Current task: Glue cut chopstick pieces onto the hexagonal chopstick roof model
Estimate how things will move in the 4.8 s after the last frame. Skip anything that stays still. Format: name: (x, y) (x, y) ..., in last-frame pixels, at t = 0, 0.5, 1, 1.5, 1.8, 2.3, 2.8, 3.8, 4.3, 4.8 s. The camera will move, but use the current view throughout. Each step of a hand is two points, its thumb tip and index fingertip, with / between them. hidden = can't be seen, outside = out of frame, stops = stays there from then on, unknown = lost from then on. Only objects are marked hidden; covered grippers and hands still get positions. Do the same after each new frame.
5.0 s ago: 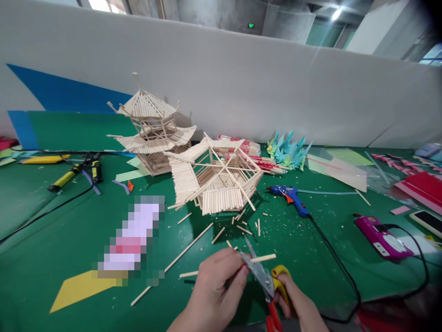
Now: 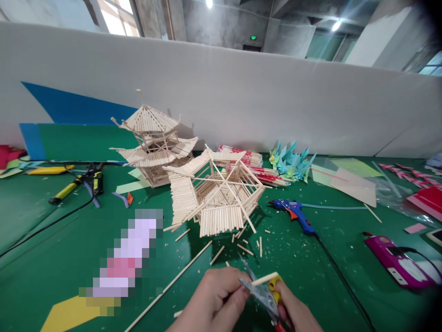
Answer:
red and yellow handled scissors: hidden hidden (274, 304) (274, 310) (269, 298) (272, 311) (270, 328) (279, 268) stops
long wooden chopstick: (227, 294) (228, 295) (230, 294) (234, 297) (225, 288) (241, 300) (245, 324) (215, 316) (186, 315) (158, 314)
left hand: (250, 289)/(260, 311) (251, 291)/(264, 309) (249, 290)/(264, 307) (251, 292)/(260, 313) (246, 284)/(254, 293) (258, 298)/(256, 329) (247, 323)/outside (250, 310)/(248, 328) unknown

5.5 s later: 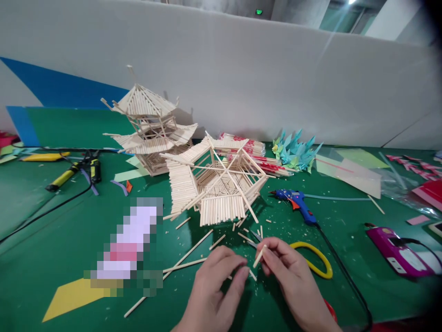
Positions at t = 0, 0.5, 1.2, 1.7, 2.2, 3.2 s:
blue hot glue gun: (297, 200) (297, 200) (295, 198) (325, 199) (300, 196) (300, 207)
short cut chopstick piece: (260, 256) (260, 266) (239, 248) (243, 248) (240, 254) (240, 255)
left hand: (242, 269)/(249, 270) (265, 264)/(258, 274) (240, 241)/(237, 251) (243, 241)/(241, 247) (238, 249)/(238, 253) (239, 249)/(239, 252)
right hand: (264, 248)/(258, 250) (266, 259)/(258, 258) (299, 210)/(301, 204) (335, 210)/(323, 210) (303, 217)/(299, 211) (304, 237)/(302, 226)

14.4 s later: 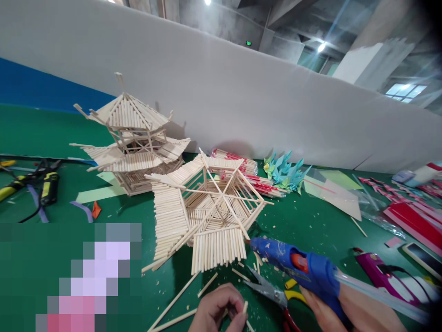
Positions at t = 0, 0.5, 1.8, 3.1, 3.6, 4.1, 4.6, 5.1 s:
blue hot glue gun: hidden (306, 235) (288, 226) stops
short cut chopstick piece: (244, 314) (244, 313) (253, 329) (257, 294) (260, 270) (250, 247) (248, 244) (247, 244)

